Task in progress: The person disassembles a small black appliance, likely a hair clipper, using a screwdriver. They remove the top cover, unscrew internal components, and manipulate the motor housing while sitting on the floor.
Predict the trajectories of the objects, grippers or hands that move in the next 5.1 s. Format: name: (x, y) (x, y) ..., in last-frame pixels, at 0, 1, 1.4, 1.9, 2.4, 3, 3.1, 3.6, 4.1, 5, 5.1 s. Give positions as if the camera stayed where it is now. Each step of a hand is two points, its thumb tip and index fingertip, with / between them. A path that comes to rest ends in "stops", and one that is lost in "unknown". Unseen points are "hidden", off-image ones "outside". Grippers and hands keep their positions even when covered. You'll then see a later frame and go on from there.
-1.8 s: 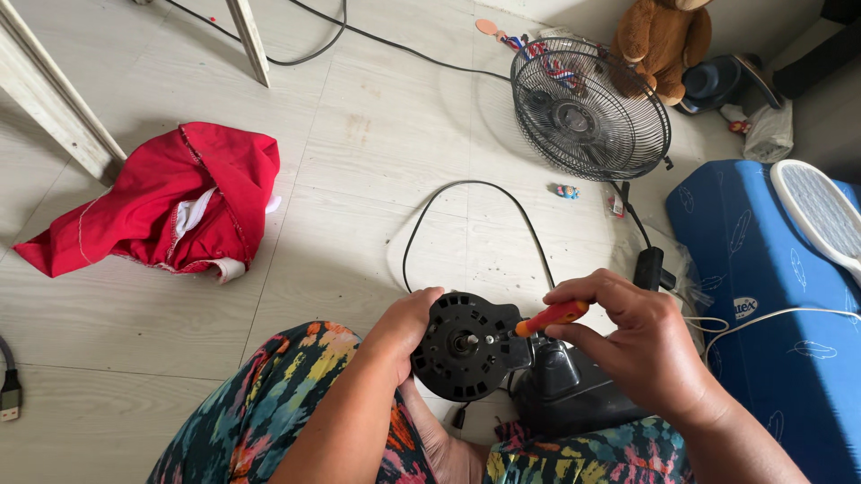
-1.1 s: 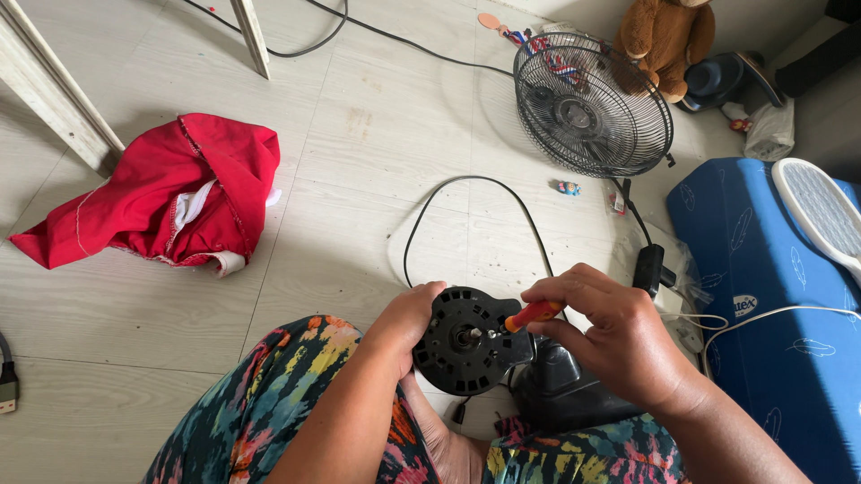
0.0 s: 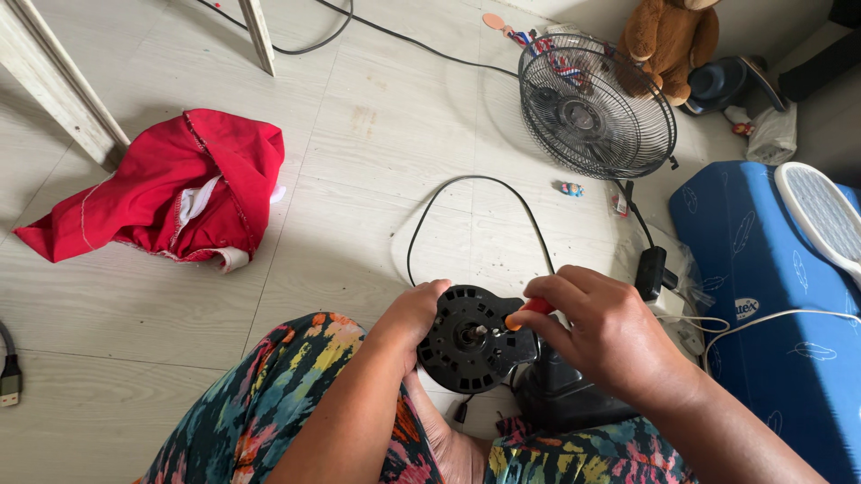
red and orange screwdriver: (529, 312) (535, 313) (517, 326) (520, 321) (513, 319) (506, 318) (508, 317) (516, 315) (524, 312) (515, 316) (517, 303)
left hand: (444, 284)/(456, 299) (444, 283)/(456, 296) (443, 283)/(444, 288) (451, 274)/(460, 286) (464, 278)/(457, 300) stops
right hand: (518, 322)/(533, 300) (533, 321)/(540, 299) (530, 339)/(516, 321) (505, 352)/(508, 295) (494, 341)/(523, 315) (506, 332)/(506, 301) (493, 334)/(505, 305) (510, 325)/(540, 298) (506, 332)/(534, 297) (510, 347)/(563, 327) (493, 318)/(544, 289)

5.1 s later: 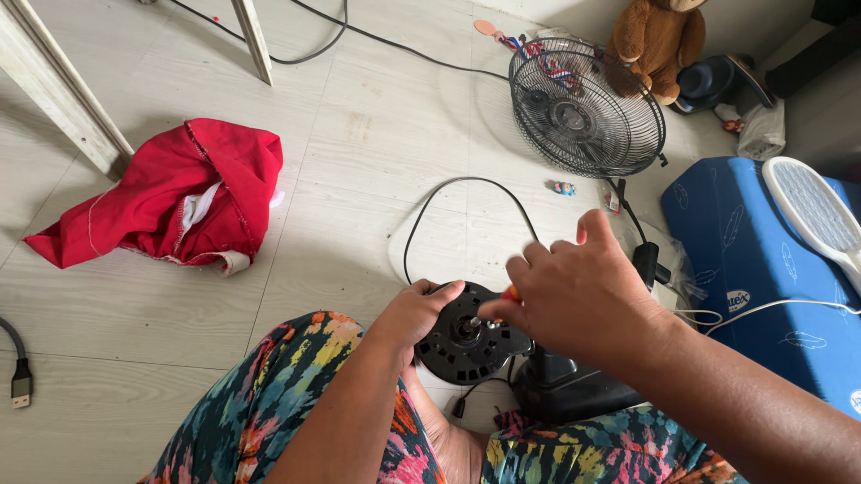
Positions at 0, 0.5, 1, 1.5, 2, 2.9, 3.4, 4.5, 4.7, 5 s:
red and orange screwdriver: (510, 296) (508, 304) (506, 311) (513, 312) (510, 312) (509, 314) hidden (507, 308) (514, 312) (504, 313)
right hand: (487, 310)/(536, 282) (491, 326)/(504, 308) (498, 306)/(532, 281) (517, 334)/(555, 312) (514, 338)/(553, 306) (516, 317)/(560, 309) (512, 335)/(552, 313) (499, 327)/(531, 311) (498, 333)/(541, 317) (503, 314)/(522, 295)

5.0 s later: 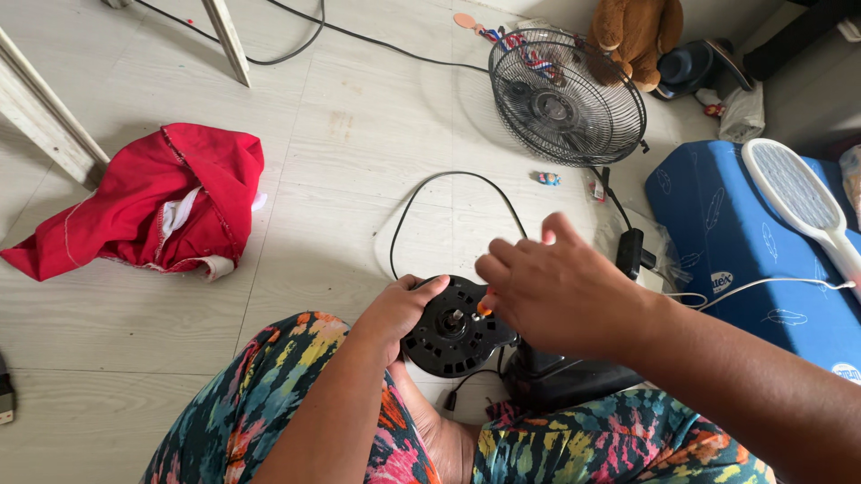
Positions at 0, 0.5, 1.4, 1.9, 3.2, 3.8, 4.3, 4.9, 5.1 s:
black fan motor body with base: (455, 327) (452, 326) (451, 326) (452, 328) (447, 335) (457, 325) (460, 322) (480, 322) (515, 296)
red and orange screwdriver: (486, 305) (494, 297) hidden hidden hidden (508, 238) (496, 314) stops
left hand: (448, 273)/(442, 288) (446, 274)/(442, 291) (447, 276)/(442, 293) (445, 280)/(439, 295) (445, 284)/(439, 298) (441, 276)/(437, 293) (441, 275)/(436, 289) (452, 266)/(457, 278) (462, 250)/(462, 252)
right hand: (484, 306)/(503, 287) (482, 318)/(504, 267) (496, 327)/(489, 303) (508, 310)/(513, 301) (490, 328)/(494, 322) (502, 233)/(518, 238) (501, 275)/(510, 297) (546, 359)/(525, 302) (608, 321)/(569, 262)

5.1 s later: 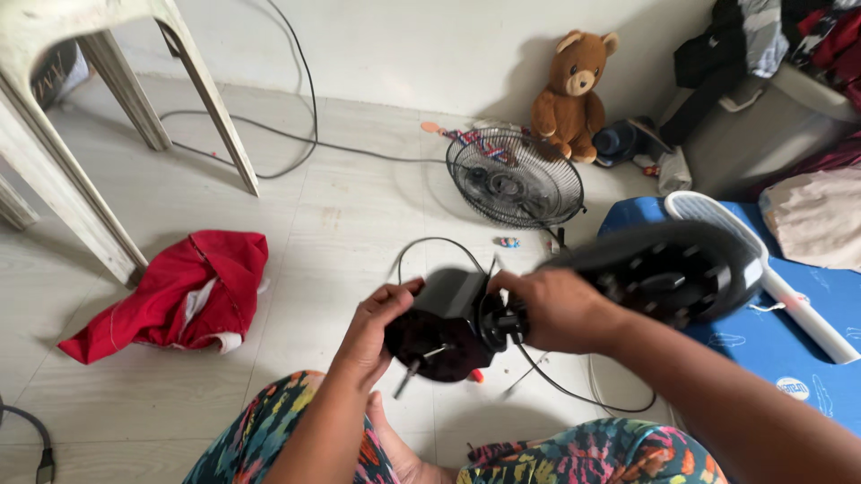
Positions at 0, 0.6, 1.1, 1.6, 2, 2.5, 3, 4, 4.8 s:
black fan motor body with base: (455, 323) (494, 219) (474, 263) (451, 305) (429, 346) (411, 370) (412, 371) (411, 365) (409, 364)
left hand: (407, 290)/(412, 294) (410, 257)/(426, 251) (412, 317)/(422, 314) (379, 309)/(389, 316) (389, 303)/(387, 308) (393, 320)/(385, 333) (397, 324)/(385, 337) (398, 316)/(385, 330) (396, 315)/(385, 330)
right hand: (529, 334)/(493, 291) (592, 237)/(575, 234) (552, 285)/(539, 277) (516, 338)/(502, 308) (482, 354)/(478, 330) (465, 380)/(453, 355) (492, 372)/(505, 347) (424, 456)/(412, 455) (430, 452)/(420, 439)

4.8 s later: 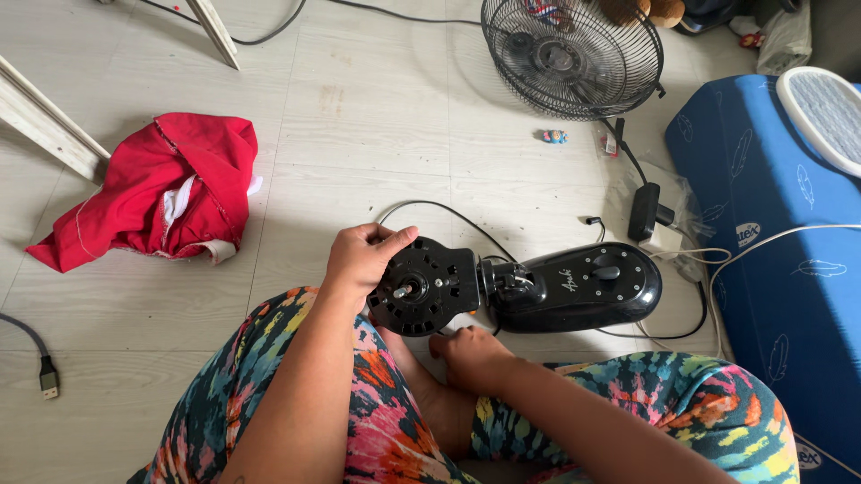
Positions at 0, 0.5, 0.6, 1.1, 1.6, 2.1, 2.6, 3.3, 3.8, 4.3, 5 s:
black fan motor body with base: (430, 285) (430, 282) (430, 281) (430, 283) (431, 280) (429, 292) (433, 298) (437, 308) stops
red and orange screwdriver: hidden hidden hidden hidden hidden (542, 302) (505, 261) (433, 235) (437, 239) (458, 250) (457, 249)
left hand: (415, 231)/(402, 246) (419, 230)/(404, 245) (418, 230)/(402, 246) (420, 233)/(405, 248) (420, 233)/(403, 251) (423, 244)/(404, 257) (423, 257)/(402, 263) (448, 232)/(436, 250) (455, 243)/(436, 250) (476, 259)/(460, 259) (474, 259)/(459, 256)
right hand: (451, 369)/(441, 355) (468, 331)/(466, 314) (480, 320)/(472, 305) (467, 322)/(469, 323) (464, 313)/(478, 316) (572, 316)/(554, 324) (514, 287)/(506, 293) (490, 279)/(469, 247) (508, 239)/(513, 197) (502, 187)/(527, 174) (496, 191)/(518, 185)

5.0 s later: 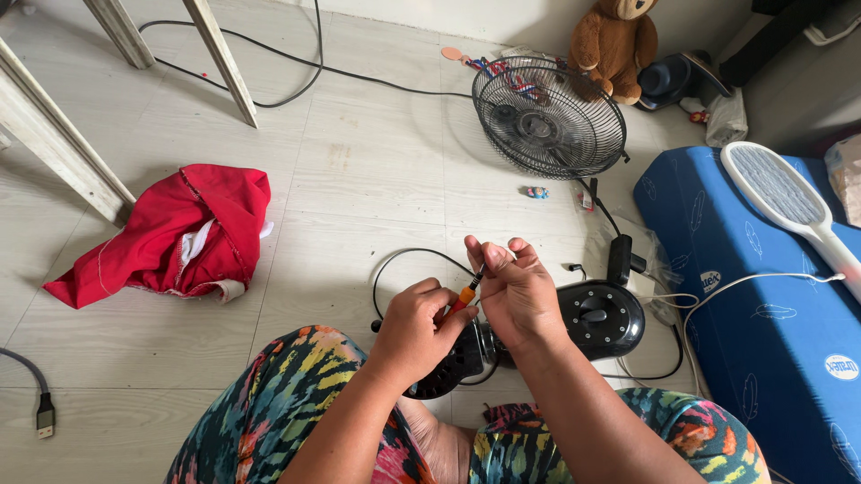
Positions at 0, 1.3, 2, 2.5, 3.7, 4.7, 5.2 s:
black fan motor body with base: (461, 355) (461, 355) (440, 333) (447, 342) (430, 349) (438, 346) (442, 344)
red and orange screwdriver: (460, 301) (436, 287) (405, 270) (399, 264) (441, 279) (434, 268) (433, 269)
left hand: (474, 310)/(460, 308) (451, 294)/(428, 300) (422, 276)/(400, 282) (416, 269)/(398, 275) (401, 302)/(412, 283) (421, 378)/(419, 349) (429, 374)/(427, 348)
right hand: (494, 249)/(512, 244) (486, 270)/(501, 240) (474, 346)/(458, 293) (491, 363)/(470, 300) (443, 294)/(455, 281) (440, 286)/(455, 275) (440, 286)/(455, 276)

